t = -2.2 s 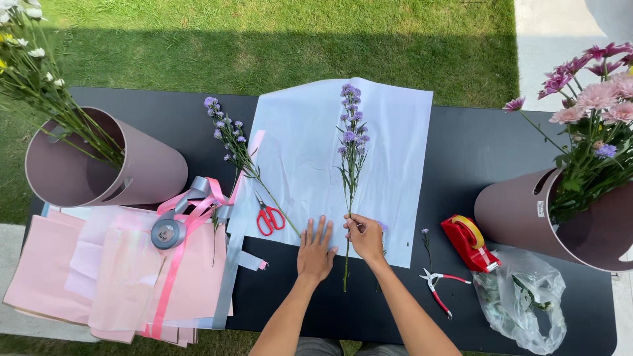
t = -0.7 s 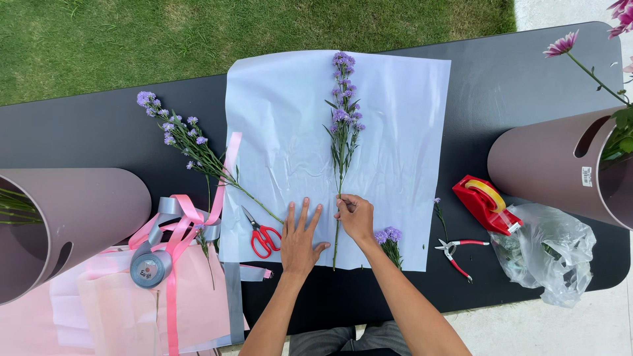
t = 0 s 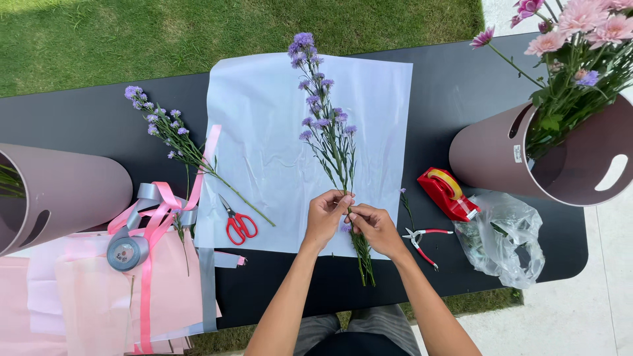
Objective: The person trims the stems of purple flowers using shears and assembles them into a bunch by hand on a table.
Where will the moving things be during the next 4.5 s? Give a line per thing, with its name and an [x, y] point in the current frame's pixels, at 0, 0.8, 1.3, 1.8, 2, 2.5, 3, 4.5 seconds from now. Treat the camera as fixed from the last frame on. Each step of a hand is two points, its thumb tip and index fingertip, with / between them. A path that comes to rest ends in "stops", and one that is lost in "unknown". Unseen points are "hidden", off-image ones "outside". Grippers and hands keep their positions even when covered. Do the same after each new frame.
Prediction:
long purple flower stem with dense blooms: [334, 153] [407, 200] [386, 215] [335, 254] [334, 259] [335, 259] [336, 257] [388, 215]
left hand: [350, 196]/[354, 193] [410, 236]/[412, 236] [392, 250]/[393, 245] [357, 280]/[357, 277] [360, 282]/[359, 280] [367, 281]/[365, 279] [369, 280]/[368, 280] [396, 244]/[395, 240]
right hand: [354, 215]/[343, 210] [419, 241]/[417, 235] [401, 254]/[399, 247] [365, 278]/[361, 276] [365, 278]/[362, 277] [377, 276]/[368, 276] [377, 277]/[369, 274] [401, 258]/[398, 253]

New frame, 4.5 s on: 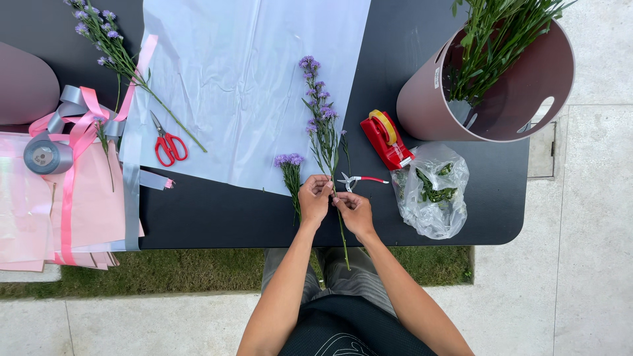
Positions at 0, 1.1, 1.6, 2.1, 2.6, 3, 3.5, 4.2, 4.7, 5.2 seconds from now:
long purple flower stem with dense blooms: [327, 153] [331, 114] [314, 118] [292, 103] [262, 106] [220, 116] [245, 103] [241, 123] [300, 121] [316, 114]
red and white handled shears: [356, 182] [356, 182] [356, 182] [356, 182] [356, 182] [355, 184] [355, 185] [378, 205] [428, 234] [442, 231]
left hand: [330, 182]/[330, 179] [332, 160]/[326, 153] [324, 162]/[325, 151] [327, 151]/[317, 137] [305, 147]/[293, 135] [268, 140]/[251, 133] [271, 157]/[261, 143] [283, 144]/[263, 140] [351, 149]/[328, 144] [368, 143]/[347, 139]
right hand: [335, 198]/[333, 195] [326, 177]/[323, 170] [333, 184]/[322, 178] [346, 191]/[335, 184] [350, 193]/[345, 182] [364, 191]/[366, 177] [355, 207]/[367, 176] [368, 222]/[368, 209] [419, 257]/[413, 243] [436, 231]/[428, 245]

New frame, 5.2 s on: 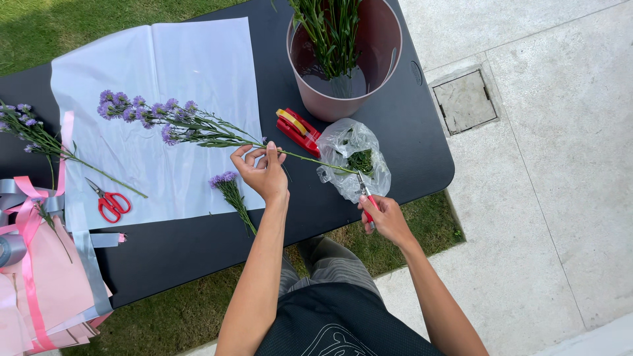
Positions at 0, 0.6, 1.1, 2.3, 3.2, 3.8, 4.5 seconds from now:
long purple flower stem with dense blooms: [224, 134] [220, 128] [193, 146] [200, 164] stops
red and white handled shears: [366, 197] [361, 192] [277, 182] [272, 189] [273, 192] stops
left hand: [269, 143]/[251, 146] [262, 148]/[244, 147] [221, 176]/[214, 170] [211, 194]/[204, 190] [252, 209]/[236, 209] [248, 213]/[243, 215] [251, 208]/[246, 208]
right hand: [358, 199]/[359, 213] [350, 196]/[352, 209] [270, 193]/[291, 179] [232, 212]/[249, 203] [292, 185]/[290, 180] [293, 189]/[293, 183] [289, 192]/[291, 188]

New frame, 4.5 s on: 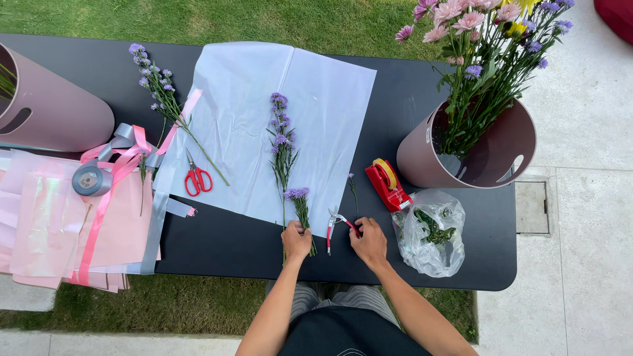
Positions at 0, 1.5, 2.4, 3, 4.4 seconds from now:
small bunch of short purple flowers: [302, 214] [319, 202] [317, 200] [314, 199] [358, 195]
left hand: [308, 228]/[301, 225] [326, 219]/[324, 213] [329, 218]/[326, 211] [330, 212]/[328, 209] [323, 223]/[326, 228]
right hand: [353, 230]/[355, 226] [325, 218]/[325, 216] [334, 220]/[328, 215] [329, 226]/[329, 215] [361, 221]/[372, 211]

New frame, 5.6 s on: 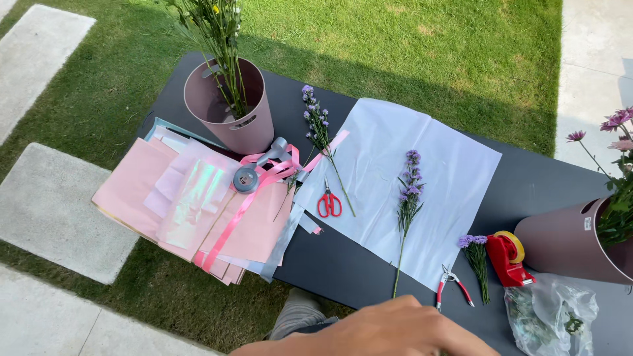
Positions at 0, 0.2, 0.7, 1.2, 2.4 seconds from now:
long purple flower stem with sparse blooms: [323, 143] [323, 143] [322, 140] [336, 159] [377, 205]
left hand: [431, 350]/outside [308, 272]/[320, 265] [283, 299]/[288, 301] [330, 214]/[332, 211] [345, 185]/[355, 165]
right hand: [385, 338]/[401, 345] [369, 298]/[378, 313] [345, 205]/[350, 203] [348, 229]/[348, 230] [377, 285]/[372, 280]

